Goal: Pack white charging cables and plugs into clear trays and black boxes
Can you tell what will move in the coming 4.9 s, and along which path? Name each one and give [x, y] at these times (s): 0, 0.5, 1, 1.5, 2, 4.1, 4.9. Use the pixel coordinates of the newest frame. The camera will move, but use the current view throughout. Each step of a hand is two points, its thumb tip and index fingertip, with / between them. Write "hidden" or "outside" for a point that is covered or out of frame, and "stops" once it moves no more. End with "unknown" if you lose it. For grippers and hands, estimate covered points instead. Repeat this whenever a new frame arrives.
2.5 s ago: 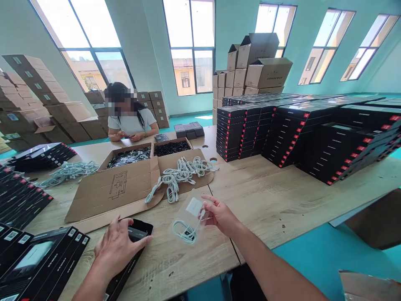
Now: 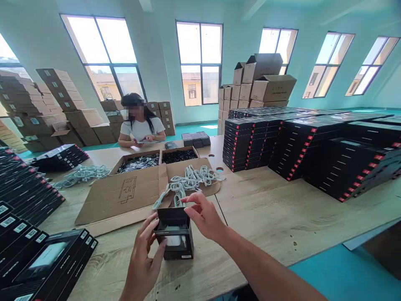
black retail box with window: [175, 236] [178, 242] [179, 243] [179, 243] [182, 239] hidden hidden
clear tray with white plug and cable: [175, 239] [178, 243] [178, 244] [179, 245] [181, 233] hidden hidden
black retail box with window: hidden hidden hidden hidden hidden [367, 135] [258, 192]
left hand: [165, 240]/[162, 224] [162, 241]/[156, 235] [160, 238]/[166, 237] [160, 241]/[165, 236] [170, 241]/[161, 215] unknown
right hand: [185, 211]/[184, 205] [186, 228]/[187, 225] [182, 231]/[177, 228] [187, 231]/[178, 230] [193, 212]/[187, 207] [260, 188]/[256, 186] [263, 215]/[263, 204]

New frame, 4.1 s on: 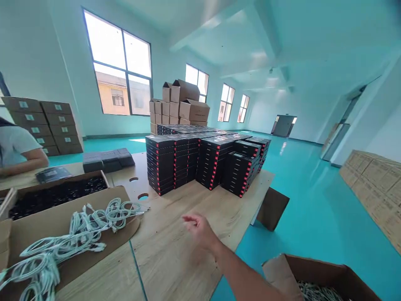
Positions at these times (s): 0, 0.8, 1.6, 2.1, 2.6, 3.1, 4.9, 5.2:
black retail box with window: [242, 157] [159, 252] outside hidden hidden outside hidden hidden
right hand: [181, 221]/[180, 217] [179, 268]/[175, 254] outside outside outside outside outside outside

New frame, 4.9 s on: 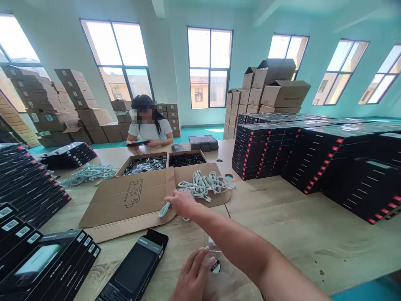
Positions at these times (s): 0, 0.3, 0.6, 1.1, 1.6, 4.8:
coiled white charging cable: [166, 208] [169, 208] [197, 250] [215, 254] [214, 259] [210, 256]
left hand: [208, 285]/[216, 262] [193, 273]/[189, 250] [196, 248]/[198, 257] [210, 262]/[203, 281] [207, 249]/[208, 266] [211, 261]/[206, 265]
right hand: [174, 207]/[168, 204] [178, 210]/[169, 209] [204, 249]/[194, 251] [213, 233]/[213, 236] [213, 240]/[207, 237] [205, 253]/[202, 247]

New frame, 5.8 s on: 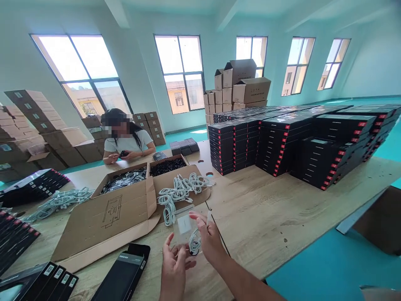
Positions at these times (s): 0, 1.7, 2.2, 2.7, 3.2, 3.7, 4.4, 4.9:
clear tray with white plug: [187, 234] [176, 246] [170, 249] [171, 252] [175, 257] [174, 259] [165, 259] [166, 265]
coiled white charging cable: [195, 241] [186, 258] [182, 261] [183, 265] [185, 277] [183, 277] [172, 276] [174, 280]
left hand: [186, 243]/[178, 236] [182, 256]/[181, 240] [173, 254]/[165, 234] [174, 258]/[163, 235] [182, 261]/[171, 238] [177, 265]/[169, 241] [169, 267]/[159, 241] [161, 270]/[158, 243]
right hand: [197, 215]/[188, 217] [186, 249]/[180, 231] [188, 236]/[190, 235] [189, 236]/[186, 224] [186, 245]/[182, 241] [190, 253]/[174, 238] [183, 267]/[166, 237] [184, 252]/[166, 242]

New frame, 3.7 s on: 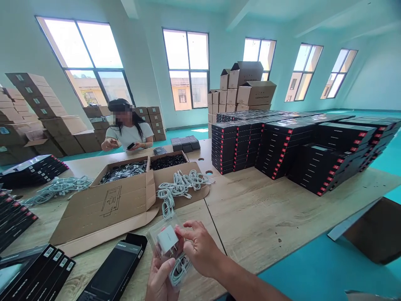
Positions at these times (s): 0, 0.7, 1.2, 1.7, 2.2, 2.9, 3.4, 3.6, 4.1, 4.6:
black retail box with window: [117, 268] [117, 268] [117, 268] [117, 268] [117, 268] [117, 268] [117, 268] [117, 268] [103, 294] [128, 264]
clear tray with white plug: [171, 250] [162, 249] [163, 255] [160, 249] [161, 251] [158, 249] [159, 253] [168, 264] [196, 238] [172, 221]
coiled white charging cable: [179, 267] [169, 266] [170, 270] [167, 266] [168, 268] [165, 266] [164, 272] [167, 289] [188, 250] [159, 231]
left hand: [174, 256]/[166, 233] [166, 257]/[157, 232] [158, 259]/[156, 233] unknown
right hand: [187, 245]/[172, 230] [179, 258]/[164, 228] [181, 244]/[164, 233] [173, 240]/[164, 228] [173, 242]/[164, 230] [178, 242]/[176, 220] [172, 269]/[167, 244] [180, 230]/[178, 217] [206, 220]/[204, 217] [190, 212]/[188, 200]

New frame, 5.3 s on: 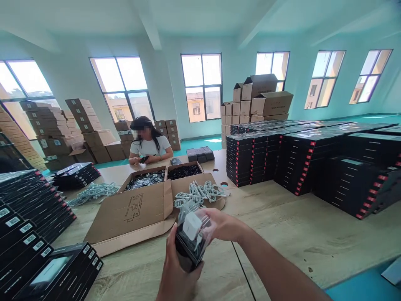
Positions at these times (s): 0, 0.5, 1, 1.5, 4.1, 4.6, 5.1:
black retail box with window: [189, 247] [185, 252] [186, 254] [187, 255] hidden hidden [55, 255]
clear tray with white plug: [193, 228] [186, 255] [186, 258] [187, 257] hidden hidden hidden
black retail box with window: hidden hidden hidden hidden [360, 157] [304, 196] [188, 255]
left hand: [197, 259]/[174, 225] [175, 251]/[163, 235] [169, 253]/[167, 242] [172, 254]/[174, 241] unknown
right hand: [196, 238]/[186, 225] [195, 223]/[192, 222] [192, 243]/[193, 236] [194, 243]/[188, 239] [322, 169]/[320, 158] [302, 204]/[300, 192] [198, 270]/[193, 249]

